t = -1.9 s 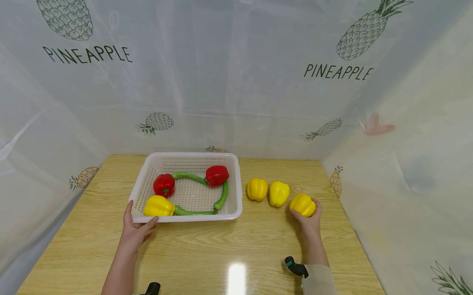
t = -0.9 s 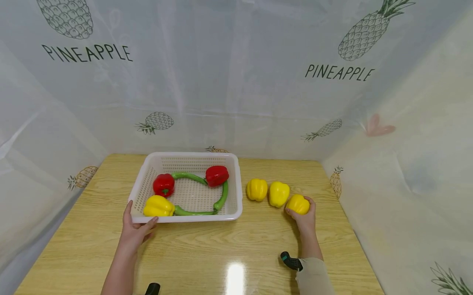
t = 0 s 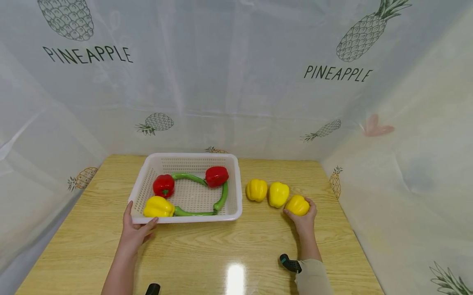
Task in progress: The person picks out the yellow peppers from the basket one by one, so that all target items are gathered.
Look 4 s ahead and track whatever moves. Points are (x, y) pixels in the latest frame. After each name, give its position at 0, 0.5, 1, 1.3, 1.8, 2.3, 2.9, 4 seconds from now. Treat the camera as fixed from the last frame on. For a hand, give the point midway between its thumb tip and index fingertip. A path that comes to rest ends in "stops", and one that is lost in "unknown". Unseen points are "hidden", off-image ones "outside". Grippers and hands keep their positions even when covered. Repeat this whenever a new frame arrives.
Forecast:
right hand: (300, 206) (301, 208) (302, 207) (304, 205) (280, 201) (250, 200) (225, 195) (175, 200)

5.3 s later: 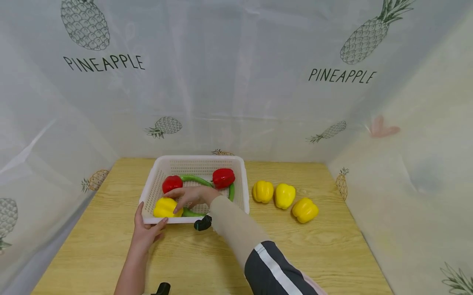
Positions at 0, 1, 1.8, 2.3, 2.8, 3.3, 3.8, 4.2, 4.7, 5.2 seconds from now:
yellow bell pepper: (168, 209) (173, 209) (188, 207) (196, 205) (208, 201) (226, 203) (243, 210) (257, 214) (270, 221) (287, 222)
right hand: (166, 209) (171, 208) (186, 206) (194, 205) (207, 198) (227, 202) (248, 209) (262, 214) (277, 222) (294, 225)

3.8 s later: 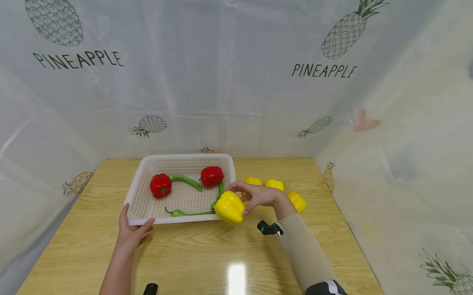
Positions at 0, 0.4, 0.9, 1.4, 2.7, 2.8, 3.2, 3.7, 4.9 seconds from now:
yellow bell pepper: (230, 207) (244, 211) (258, 218) (275, 218) (317, 216) (317, 217) (315, 222) (313, 222) (309, 222)
right hand: (234, 206) (249, 211) (264, 218) (281, 220) (324, 220) (325, 221) (323, 226) (321, 225) (319, 224)

